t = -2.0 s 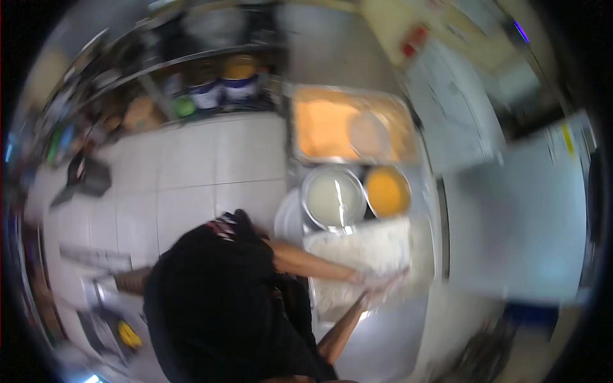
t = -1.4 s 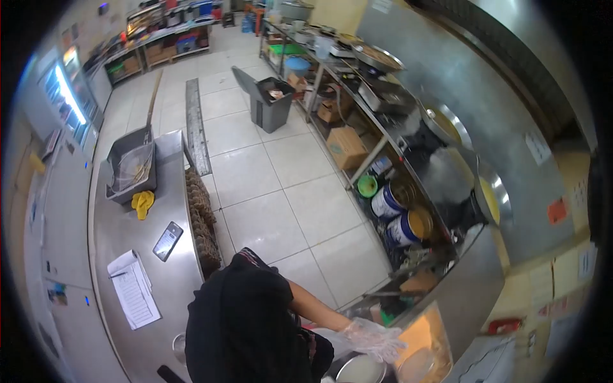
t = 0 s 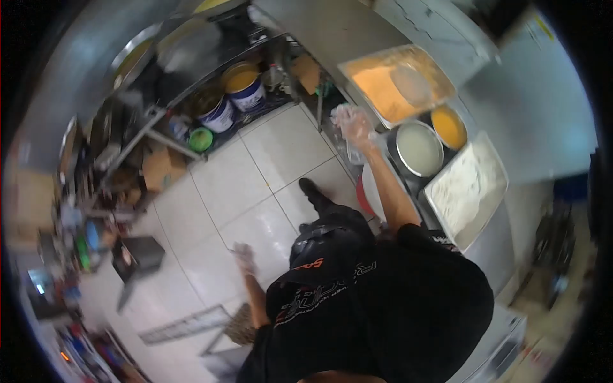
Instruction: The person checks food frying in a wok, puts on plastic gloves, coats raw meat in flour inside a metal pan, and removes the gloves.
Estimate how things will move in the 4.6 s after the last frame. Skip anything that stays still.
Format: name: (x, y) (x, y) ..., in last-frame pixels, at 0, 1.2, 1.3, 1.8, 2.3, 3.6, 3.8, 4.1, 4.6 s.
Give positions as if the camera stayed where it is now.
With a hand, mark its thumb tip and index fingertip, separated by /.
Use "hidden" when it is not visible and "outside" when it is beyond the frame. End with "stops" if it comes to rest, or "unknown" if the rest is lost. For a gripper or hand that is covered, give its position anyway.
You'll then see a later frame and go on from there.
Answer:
wire mesh strainer: (411, 84) (427, 61) (436, 68) (429, 71) (496, 167) (478, 178) stops
flour-coated meat pieces: hidden hidden hidden hidden hidden (429, 204) (432, 204) (454, 190) (445, 196)
left hand: (233, 249)/(236, 242) (433, 56)/(436, 40) (436, 66)/(442, 51) (427, 53)/(435, 43) (418, 65)/(422, 56) (454, 208)/(455, 201) (449, 201)/(453, 202) (469, 184)/(467, 187) (461, 191)/(458, 185)
right hand: (339, 116)/(339, 119) (411, 96)/(417, 93) (417, 93)/(422, 91) (406, 91)/(409, 90) (466, 203)/(463, 211) (448, 210)/(457, 207) (452, 206)/(459, 207) (481, 195)/(480, 192) (460, 205)/(468, 206)

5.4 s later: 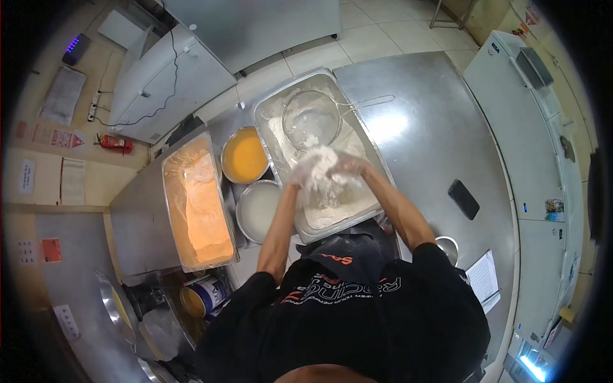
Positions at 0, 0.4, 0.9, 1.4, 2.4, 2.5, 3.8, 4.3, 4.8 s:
flour-coated meat pieces: (321, 164) (311, 121) stops
left hand: (316, 159)/(321, 154) (295, 143)/(297, 136) (320, 189)/(318, 182) (324, 187)/(324, 184) (318, 192)/(314, 188) (328, 202)/(325, 197) (319, 201)/(317, 195) (321, 152)/(322, 149) (321, 127)/(319, 121)
right hand: (327, 176)/(319, 154) (338, 157)/(343, 148) (335, 193)/(333, 190) (333, 181)/(331, 183) (337, 198)/(330, 194) (347, 197)/(342, 194) (341, 196)/(338, 193) (325, 151)/(320, 143) (316, 234)/(321, 211)

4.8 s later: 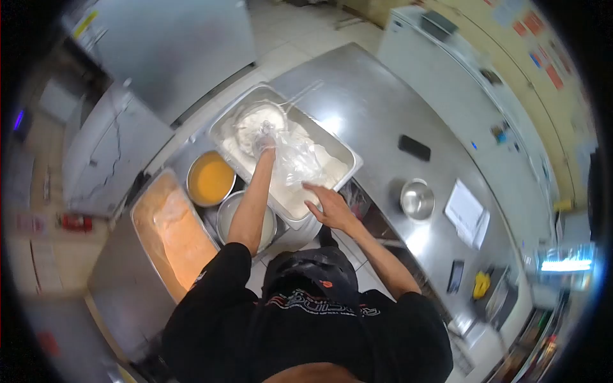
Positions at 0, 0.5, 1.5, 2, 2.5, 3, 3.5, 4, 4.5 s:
left hand: (272, 129)/(267, 125) (319, 248)/(321, 230) outside outside outside outside outside outside unknown
right hand: (304, 205)/(300, 184) (314, 180)/(329, 163) (348, 379)/(344, 377) outside outside outside outside unknown

